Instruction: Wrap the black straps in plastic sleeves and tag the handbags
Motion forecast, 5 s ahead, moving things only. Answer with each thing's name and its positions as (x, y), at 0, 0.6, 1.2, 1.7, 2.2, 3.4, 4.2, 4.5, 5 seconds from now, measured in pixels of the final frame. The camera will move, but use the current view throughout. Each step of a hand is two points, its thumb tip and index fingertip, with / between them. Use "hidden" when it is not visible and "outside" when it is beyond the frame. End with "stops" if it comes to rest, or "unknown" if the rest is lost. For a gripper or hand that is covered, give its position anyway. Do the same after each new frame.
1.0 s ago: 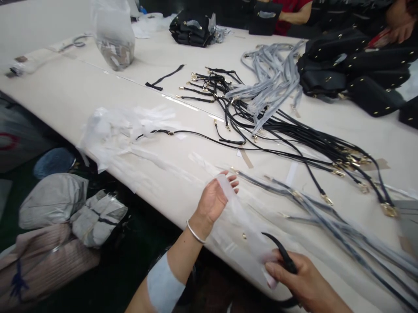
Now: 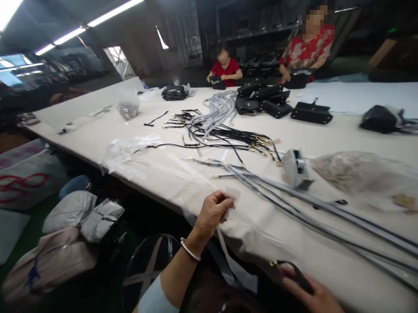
black strap with gold clasps: hidden (334, 293) (249, 274) (236, 264) (223, 252) (232, 253) (234, 269) (237, 269) (232, 268)
translucent plastic sleeve: (236, 222) (293, 289) (207, 243) (188, 236) (187, 236) (224, 249) (223, 261) (225, 261) (221, 258)
left hand: (235, 199)/(231, 201) (290, 282)/(282, 284) (201, 239)/(210, 254) (181, 232)/(195, 245) (193, 232)/(204, 238) (220, 252)/(225, 252) (220, 260)/(219, 258) (220, 265)/(225, 261) (217, 262)/(223, 260)

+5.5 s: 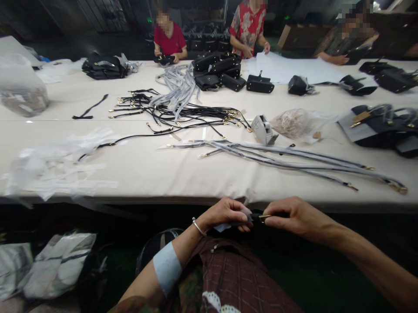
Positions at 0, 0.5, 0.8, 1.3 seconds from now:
left hand: (248, 220)/(251, 219) (255, 222)/(257, 210) (259, 224)/(255, 212) (247, 210)/(244, 213)
right hand: (265, 220)/(265, 224) (262, 213)/(259, 217) (257, 214)/(253, 206) (267, 215)/(272, 223)

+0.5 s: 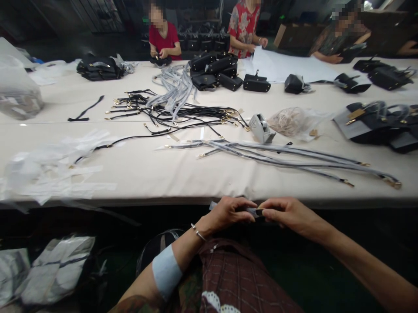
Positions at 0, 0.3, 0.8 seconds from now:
left hand: (254, 221)/(256, 209) (258, 222)/(253, 211) (246, 209)/(243, 212)
right hand: (261, 212)/(258, 215) (256, 212)/(252, 204) (265, 213)/(271, 221)

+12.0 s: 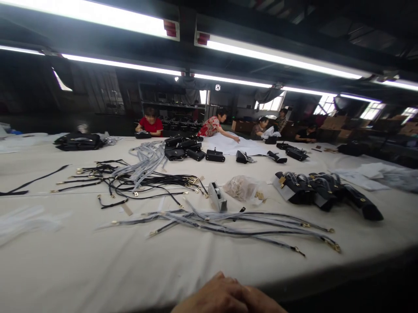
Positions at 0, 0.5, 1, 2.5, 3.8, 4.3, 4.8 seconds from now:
black strap with gold clasps: hidden hidden (185, 280) (185, 272) (166, 253) (165, 260) (181, 289)
translucent plastic sleeve: hidden hidden (178, 306) (169, 291) (149, 287) (147, 289) (157, 301)

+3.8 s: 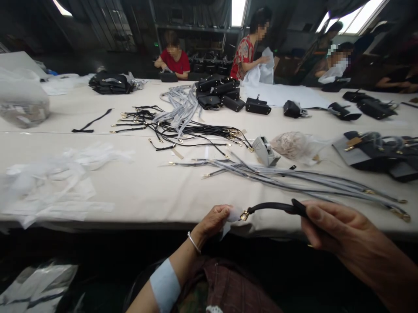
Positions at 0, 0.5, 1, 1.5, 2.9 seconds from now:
black strap with gold clasps: (284, 207) (275, 210) (272, 228) (268, 223) (263, 249)
translucent plastic sleeve: (231, 217) (231, 219) (245, 229) (262, 229) (257, 247)
left hand: (228, 210)/(238, 218) (229, 211)/(239, 221) (245, 225)/(250, 228) (266, 231)/(263, 225) (257, 256)/(260, 251)
right hand: (303, 205)/(311, 235) (289, 209)/(297, 236) (276, 225)/(276, 234) (267, 227)/(266, 234) (269, 251)/(265, 251)

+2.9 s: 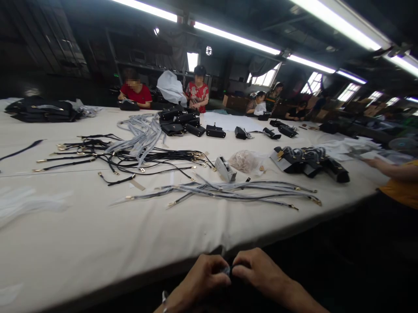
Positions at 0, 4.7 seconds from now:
left hand: (227, 282)/(230, 275) (311, 261)/(297, 263)
right hand: (236, 271)/(233, 272) outside

